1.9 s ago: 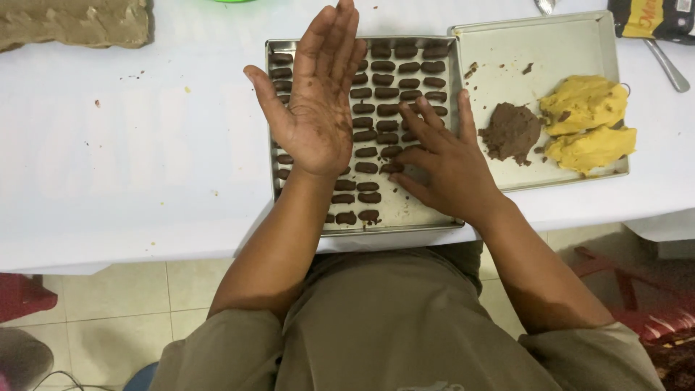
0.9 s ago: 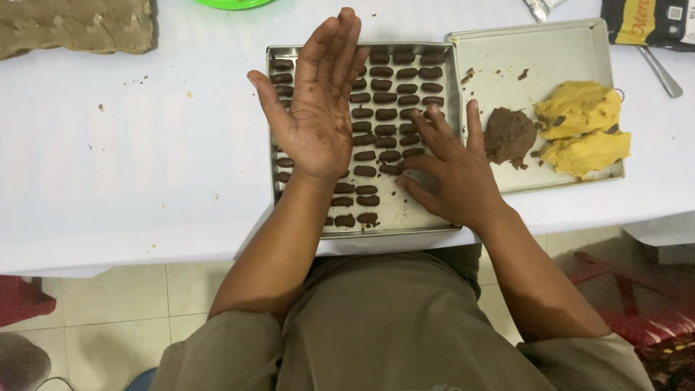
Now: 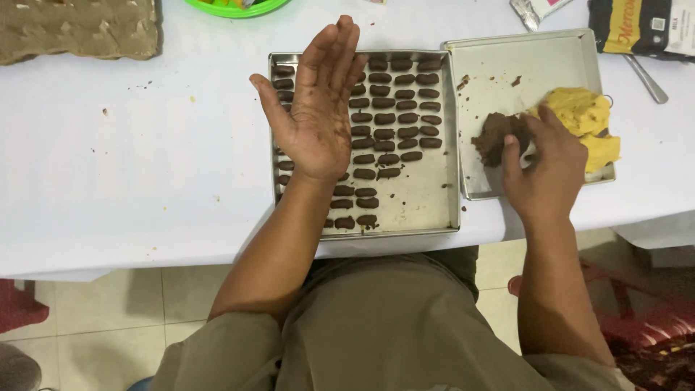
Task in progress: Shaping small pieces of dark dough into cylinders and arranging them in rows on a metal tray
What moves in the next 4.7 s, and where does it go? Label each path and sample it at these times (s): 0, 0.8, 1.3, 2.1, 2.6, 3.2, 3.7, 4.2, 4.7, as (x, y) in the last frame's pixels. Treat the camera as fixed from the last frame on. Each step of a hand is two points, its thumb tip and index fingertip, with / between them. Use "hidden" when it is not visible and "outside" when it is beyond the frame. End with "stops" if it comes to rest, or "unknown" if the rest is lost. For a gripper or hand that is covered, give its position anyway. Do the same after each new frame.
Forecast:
right hand: (512, 138)/(521, 118) (498, 163)/(535, 139) (494, 169)/(524, 151) (493, 167)/(532, 134) (494, 165)/(532, 132) (498, 160)/(523, 150) (501, 161)/(514, 164) (510, 165)/(525, 145) (507, 164)/(518, 161)

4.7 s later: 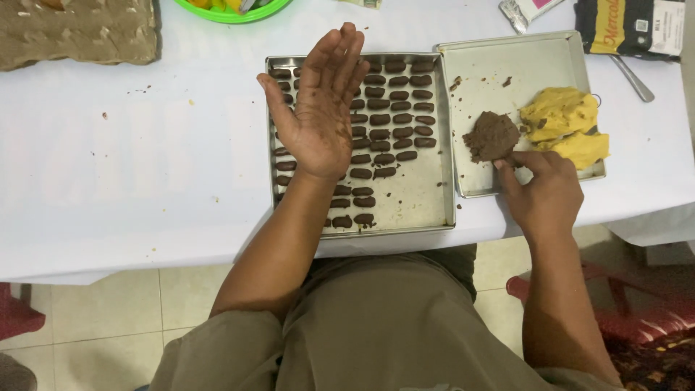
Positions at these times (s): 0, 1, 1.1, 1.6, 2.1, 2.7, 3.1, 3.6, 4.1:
small dark dough piece: (507, 161) (515, 149) (498, 135) hidden hidden hidden hidden hidden hidden
left hand: (260, 85)/(337, 34) (264, 81)/(340, 37) (277, 77)/(351, 38) (304, 62)/(383, 53) (285, 69)/(336, 56) (284, 63)/(357, 34) (276, 64)/(353, 29) (283, 67)/(367, 35) (280, 82)/(363, 38)
right hand: (501, 163)/(512, 160) (512, 153)/(520, 146) (496, 143)/(502, 132) (358, 123)/(356, 117) (378, 142)/(352, 130) (355, 178)/(329, 142) (347, 193)/(323, 148) (348, 178)/(335, 124) (360, 151)/(352, 98)

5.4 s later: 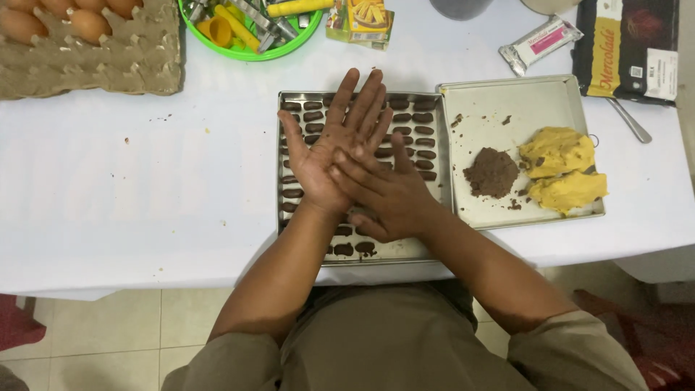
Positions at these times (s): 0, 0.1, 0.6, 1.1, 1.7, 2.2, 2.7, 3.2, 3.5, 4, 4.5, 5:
left hand: (279, 110)/(355, 72) (277, 114)/(353, 75) (308, 104)/(373, 91) (340, 106)/(399, 119) (342, 100)/(402, 113) (362, 105)/(402, 115) (348, 100)/(399, 112) (294, 106)/(373, 84) (284, 110)/(366, 78) (286, 109)/(364, 79) (316, 100)/(391, 90) (337, 99)/(400, 100)
right hand: (349, 219)/(331, 171) (354, 196)/(340, 152) (358, 197)/(345, 154) (357, 178)/(356, 148) (355, 178)/(357, 148) (355, 175)/(359, 154) (355, 173)/(357, 151) (355, 184)/(344, 141) (355, 187)/(345, 140) (357, 189)/(344, 145) (361, 174)/(351, 145) (355, 178)/(353, 147)

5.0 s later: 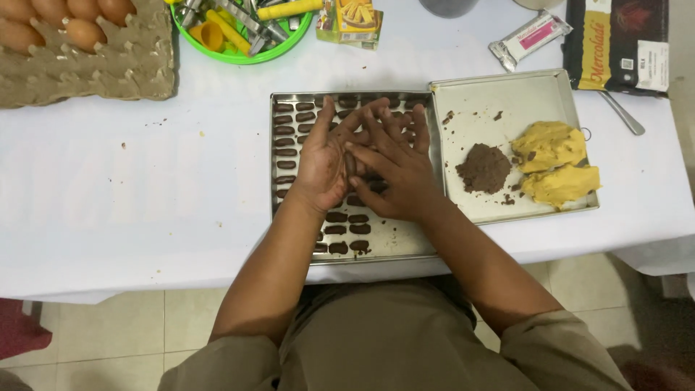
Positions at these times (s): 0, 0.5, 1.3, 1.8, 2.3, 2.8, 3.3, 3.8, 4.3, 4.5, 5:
small dark dough piece: (351, 164) (350, 163) (365, 147) (387, 140) (392, 135) (419, 146) (411, 184) (423, 186) stops
left hand: (326, 96)/(389, 97) (328, 98)/(388, 98) (339, 103)/(378, 106) (377, 123)/(382, 118) (388, 132)/(389, 121) (326, 102)/(364, 103) (296, 100)/(340, 91) (304, 103)/(347, 97) (300, 103)/(341, 95) stops
right hand: (348, 175)/(343, 144) (349, 171)/(346, 147) (358, 156)/(366, 126) (374, 150)/(392, 114) (380, 142)/(397, 123) (419, 148)/(423, 137) (417, 192)/(418, 179) (429, 191)/(422, 179) (483, 184)/(496, 149) (487, 198)/(503, 157) (486, 190)/(510, 169)

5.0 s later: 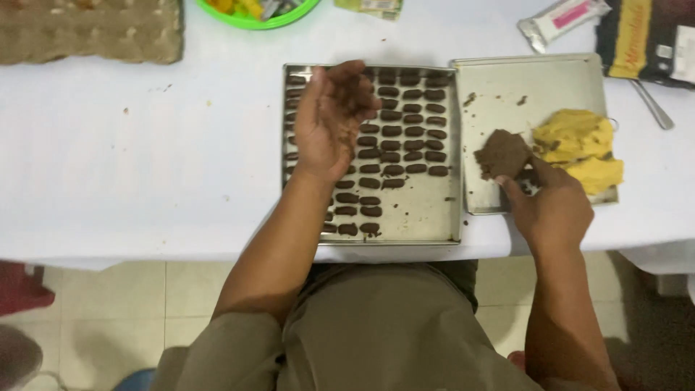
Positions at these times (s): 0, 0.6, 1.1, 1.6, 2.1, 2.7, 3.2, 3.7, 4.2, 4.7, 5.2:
small dark dough piece: hidden hidden hidden hidden hidden hidden hidden hidden (511, 178) (495, 175) (359, 128)
left hand: (317, 73)/(361, 70) (319, 66)/(365, 66) (320, 70)/(367, 69) (320, 70)/(366, 66) (316, 68)/(361, 64) (321, 70)/(365, 66) (318, 67)/(363, 66) (309, 73)/(357, 64) (317, 68)/(364, 66) (330, 75)/(375, 76) (346, 74)/(397, 85)
right hand: (501, 178)/(528, 158) (517, 177)/(525, 168) (480, 169)/(479, 143) (475, 167)/(479, 154) (497, 171)/(495, 159) (512, 181)/(507, 165) (509, 192)/(511, 182) (491, 188)/(526, 160) (504, 182)/(516, 179) (494, 183)/(502, 172) (370, 141)/(356, 129)

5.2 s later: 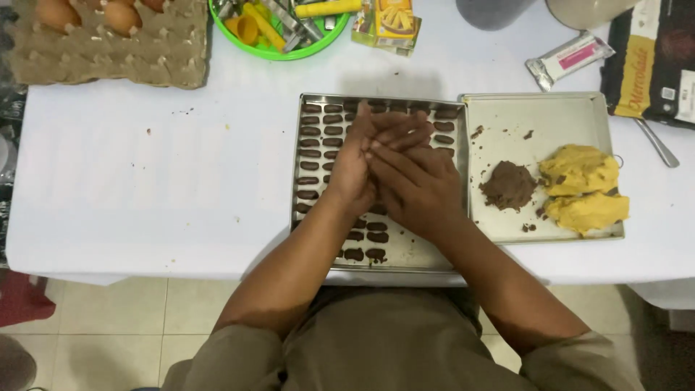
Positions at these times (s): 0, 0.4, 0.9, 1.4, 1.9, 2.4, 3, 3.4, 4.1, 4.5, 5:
small dark dough piece: (369, 155) (375, 173) hidden hidden hidden hidden hidden hidden hidden hidden hidden
left hand: (358, 104)/(407, 115) (344, 103)/(382, 119) (330, 107)/(411, 101) (307, 108)/(384, 94) (311, 107)/(382, 94) (333, 114)/(417, 111) (330, 113)/(413, 102) (290, 112)/(366, 76) (353, 106)/(401, 92) (366, 101)/(418, 98) (324, 106)/(395, 95)
right hand: (379, 169)/(367, 157) (386, 182)/(377, 159) (364, 226)/(355, 174) (369, 214)/(357, 175) (366, 228)/(350, 189) (366, 215)/(360, 164) (375, 205)/(368, 157) (361, 220)/(346, 181) (368, 196)/(370, 143) (367, 225)/(359, 172) (362, 217)/(358, 166)

